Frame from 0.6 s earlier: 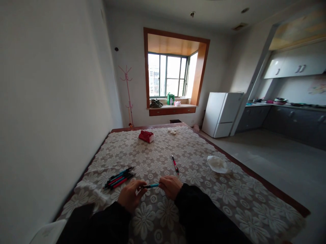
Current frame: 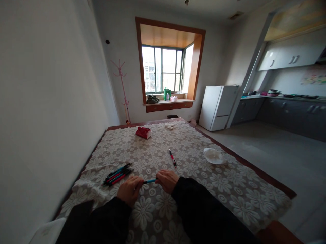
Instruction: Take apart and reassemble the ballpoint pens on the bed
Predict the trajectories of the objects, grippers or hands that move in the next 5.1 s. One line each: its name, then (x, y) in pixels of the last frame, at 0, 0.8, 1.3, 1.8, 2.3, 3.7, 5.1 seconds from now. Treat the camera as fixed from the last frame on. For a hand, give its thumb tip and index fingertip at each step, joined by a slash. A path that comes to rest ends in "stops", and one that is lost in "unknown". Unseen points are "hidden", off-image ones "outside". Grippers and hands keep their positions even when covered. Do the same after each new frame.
blue pen barrel: (152, 180) (153, 178) (153, 179) (152, 180) (158, 173) (162, 176) (163, 174)
left hand: (143, 180)/(142, 187) (145, 182)/(144, 183) (142, 179)/(142, 185) (143, 180)/(141, 187) (140, 181)/(143, 176) (140, 183)/(144, 179) (141, 186)/(142, 173)
right hand: (155, 181)/(157, 181) (156, 179)/(157, 179) (156, 179)/(157, 180) (156, 179)/(157, 179) (162, 175)/(156, 173) (161, 178)/(159, 177) (162, 176)/(161, 175)

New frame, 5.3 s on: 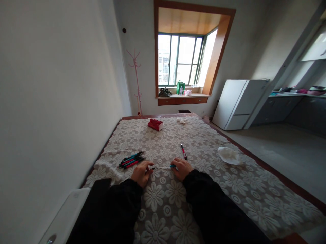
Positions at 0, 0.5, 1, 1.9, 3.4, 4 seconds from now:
blue pen barrel: (173, 166) (171, 170) (173, 167) (167, 167) (170, 159) (171, 160)
left hand: (151, 170)/(154, 166) (151, 170)/(154, 169) (150, 171)/(154, 166) (150, 170)/(153, 166) (154, 174)/(158, 171) (153, 172)/(154, 172)

